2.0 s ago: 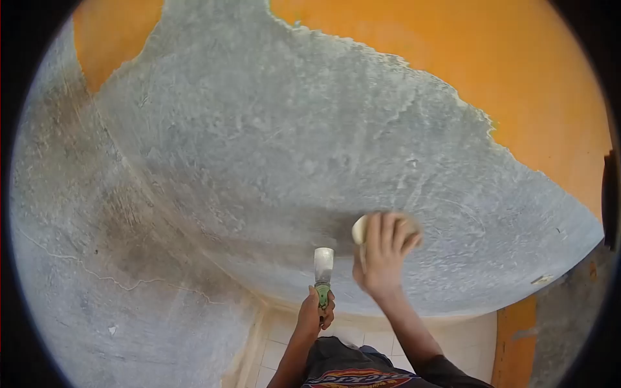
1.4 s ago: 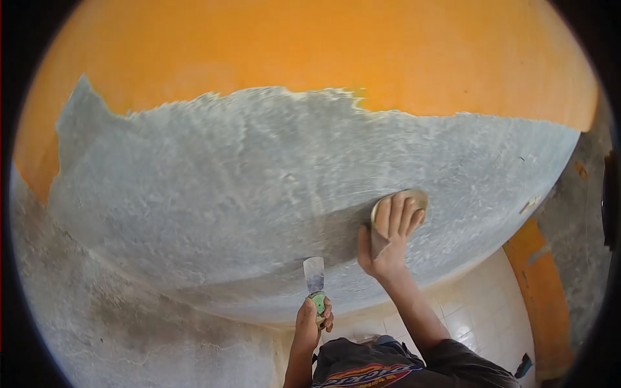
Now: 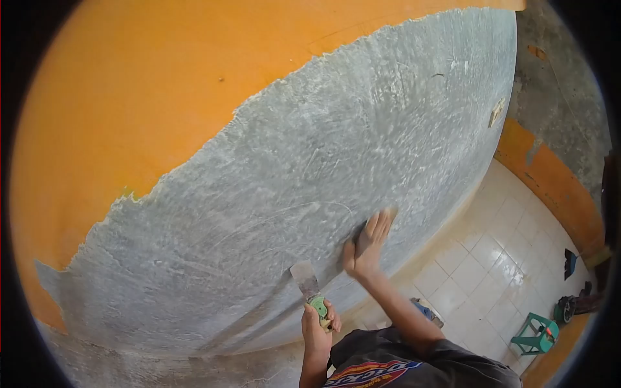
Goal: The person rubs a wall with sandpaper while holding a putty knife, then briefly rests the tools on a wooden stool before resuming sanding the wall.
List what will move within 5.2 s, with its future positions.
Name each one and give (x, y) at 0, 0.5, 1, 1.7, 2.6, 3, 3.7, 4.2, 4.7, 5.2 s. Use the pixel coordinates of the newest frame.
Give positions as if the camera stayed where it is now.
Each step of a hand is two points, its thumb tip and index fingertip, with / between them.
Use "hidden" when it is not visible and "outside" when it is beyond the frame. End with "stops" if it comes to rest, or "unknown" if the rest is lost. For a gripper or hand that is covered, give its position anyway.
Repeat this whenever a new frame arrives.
putty knife with green handle: (312, 296) (331, 282) (360, 258) (389, 236) (397, 228) (397, 231) (397, 236) (392, 236) (375, 251) (359, 263)
sheet of sandpaper: (376, 227) (396, 214) (419, 183) (463, 90) (466, 102) (442, 143) (464, 67) (463, 86) (431, 133) (402, 153)
left hand: (303, 307)/(327, 306) (321, 293)/(345, 291) (352, 270)/(373, 268) (384, 246)/(402, 246) (393, 238)/(411, 239) (393, 242)/(410, 241) (394, 247)/(410, 247) (393, 246)/(407, 246) (382, 259)/(392, 255) (371, 272)/(379, 266)
right hand: (351, 240)/(377, 213) (374, 225)/(392, 200) (396, 202)/(404, 174) (438, 102)/(454, 74) (446, 117)/(461, 88) (425, 162)/(438, 132) (448, 85)/(458, 52) (444, 103)/(455, 71) (406, 163)/(421, 125) (377, 189)/(389, 144)

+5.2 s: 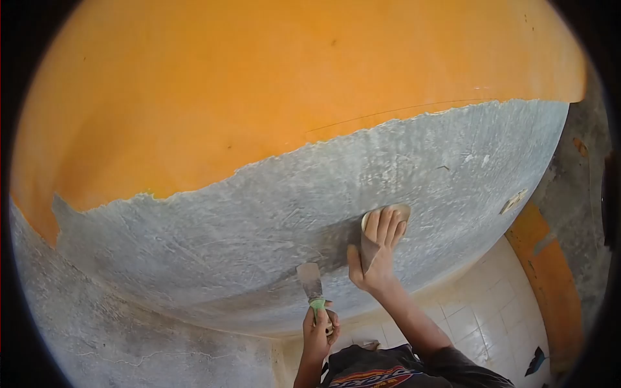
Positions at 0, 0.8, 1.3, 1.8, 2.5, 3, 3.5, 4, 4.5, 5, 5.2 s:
putty knife with green handle: (315, 297) (248, 304) (220, 302) (206, 301) (211, 303) (213, 306) (207, 309) (208, 313) (203, 317) (232, 313) (241, 310)
sheet of sandpaper: (383, 226) (310, 274) (242, 273) (194, 223) (198, 226) (199, 234) (191, 277) (186, 280) (216, 296) (273, 284) (297, 282)
left hand: (321, 309)/(332, 306) (243, 315)/(262, 312) (213, 312)/(233, 308) (201, 311)/(220, 307) (206, 313)/(225, 311) (207, 316)/(227, 312) (203, 318)/(220, 314) (205, 322)/(220, 318) (200, 325)/(215, 321) (226, 322)/(244, 319) (234, 318)/(253, 315)
right hand: (350, 247)/(374, 214) (298, 287)/(292, 265) (249, 288)/(220, 270) (203, 256)/(172, 237) (201, 257)/(178, 239) (207, 254)/(176, 235) (204, 281)/(179, 267) (198, 290)/(172, 282) (229, 305)/(202, 292) (264, 296)/(258, 274) (282, 288)/(286, 272)

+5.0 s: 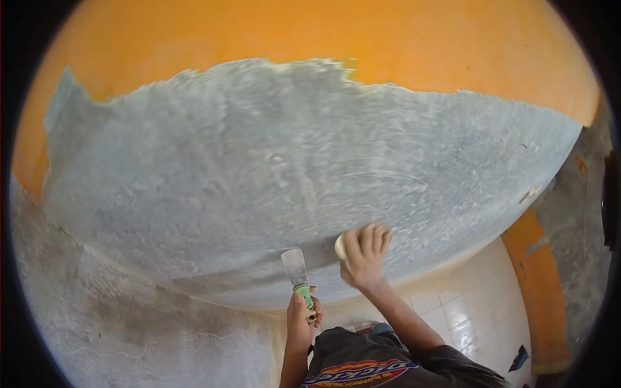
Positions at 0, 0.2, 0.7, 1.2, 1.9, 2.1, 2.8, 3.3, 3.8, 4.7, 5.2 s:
putty knife with green handle: (301, 283) (314, 278) (342, 271) (363, 259) (398, 251) (402, 250) (409, 256) (408, 254) (383, 257) (369, 264) (369, 264)
sheet of sandpaper: (360, 243) (378, 243) (390, 248) (418, 234) (508, 156) (481, 188) (488, 176) (489, 172) (449, 204) (424, 220) (415, 221)
left hand: (296, 296)/(313, 291) (309, 290)/(325, 285) (338, 281)/(351, 281) (360, 271)/(372, 271) (398, 261)/(406, 261) (402, 261)/(411, 261) (409, 268)/(416, 264) (409, 266)/(415, 263) (381, 268)/(390, 263) (366, 275)/(377, 271) (366, 276)/(377, 271)
right hand: (343, 259)/(345, 231) (356, 252)/(369, 232) (366, 257)/(384, 237) (397, 242)/(419, 222) (484, 169)/(505, 138) (455, 200)/(476, 171) (469, 191)/(488, 160) (467, 190)/(484, 161) (420, 220)/(441, 193) (403, 237)/(417, 211) (394, 243)/(402, 218)

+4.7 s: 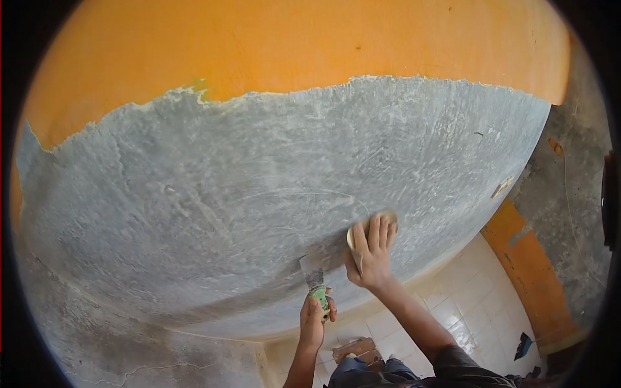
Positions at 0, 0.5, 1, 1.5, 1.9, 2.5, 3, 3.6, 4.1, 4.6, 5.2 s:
putty knife with green handle: (316, 286) (320, 286) (321, 288) (341, 306) (359, 333) (368, 353) (361, 366) (346, 372) (348, 370) (367, 361) (377, 360)
sheet of sandpaper: (370, 234) (361, 236) (354, 250) (359, 289) (384, 322) (380, 344) (372, 362) (373, 362) (377, 360) (396, 352) (405, 350)
wooden slatted stool: (357, 354) (357, 354) (357, 354) (357, 354) (357, 354) (357, 354) (357, 354) (360, 363) (364, 361) (383, 353) (389, 354)
left hand: (312, 298)/(328, 292) (316, 298)/(331, 291) (319, 299)/(331, 291) (340, 315)/(348, 307) (362, 339)/(366, 332) (373, 357)/(373, 355) (365, 369)/(363, 370) (349, 373)/(344, 372) (353, 371)/(350, 372) (372, 362)/(369, 362) (382, 361)/(381, 360)
right hand: (349, 254)/(358, 226) (342, 261)/(345, 235) (332, 272)/(333, 247) (352, 295)/(352, 292) (379, 329)/(380, 325) (381, 346)/(377, 343) (372, 360)/(370, 359) (374, 360)/(375, 357) (379, 356)/(380, 355) (399, 349)/(399, 348) (407, 347)/(407, 346)

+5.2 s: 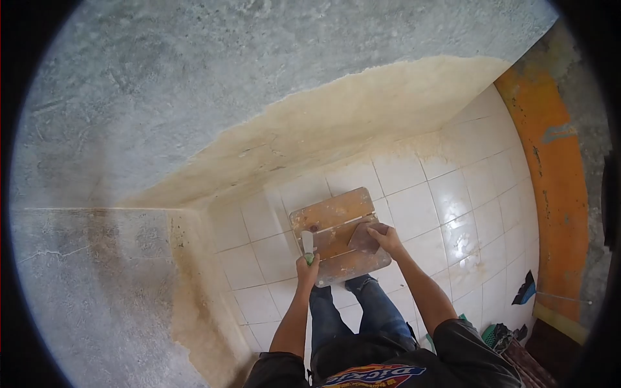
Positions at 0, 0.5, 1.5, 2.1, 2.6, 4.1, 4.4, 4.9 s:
putty knife with green handle: (309, 251) (318, 251) (329, 342) hidden hidden hidden hidden hidden
sheet of sandpaper: (367, 237) (368, 236) (442, 336) hidden hidden hidden hidden hidden
wooden slatted stool: (340, 238) (341, 237) (337, 160) stops
left hand: (317, 255)/(316, 251) (325, 256)/(321, 252) (349, 382)/(350, 342) unknown
right hand: (371, 230)/(370, 228) (372, 232)/(375, 230) (399, 371)/(371, 359) unknown

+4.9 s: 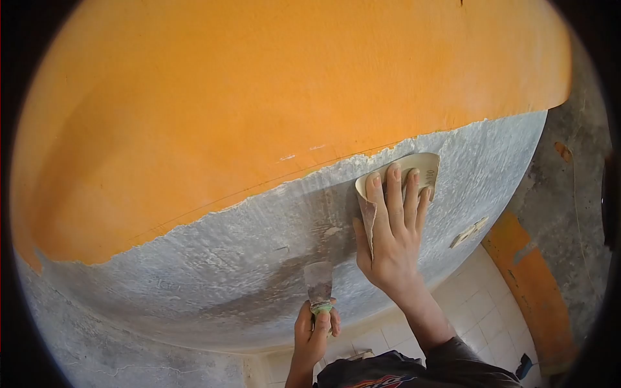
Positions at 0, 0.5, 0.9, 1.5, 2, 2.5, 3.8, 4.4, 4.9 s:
sheet of sandpaper: (395, 188) (394, 188) (392, 176) (395, 182) (394, 184) (392, 189) (392, 171) (373, 227) (422, 162)
left hand: (325, 311)/(331, 302) (321, 313)/(330, 303) (308, 314)/(320, 305) (310, 315)/(322, 307) (316, 304)/(327, 298) (324, 300)/(334, 292) (325, 300)/(341, 303) (322, 303)/(338, 303) (320, 304)/(336, 303)
right hand: (366, 218)/(375, 175) (370, 218)/(377, 171) (361, 215)/(370, 166) (365, 218)/(378, 172) (371, 219)/(376, 172) (371, 223)/(372, 176) (370, 220)/(368, 169) (356, 260)/(353, 219) (390, 198)/(414, 150)

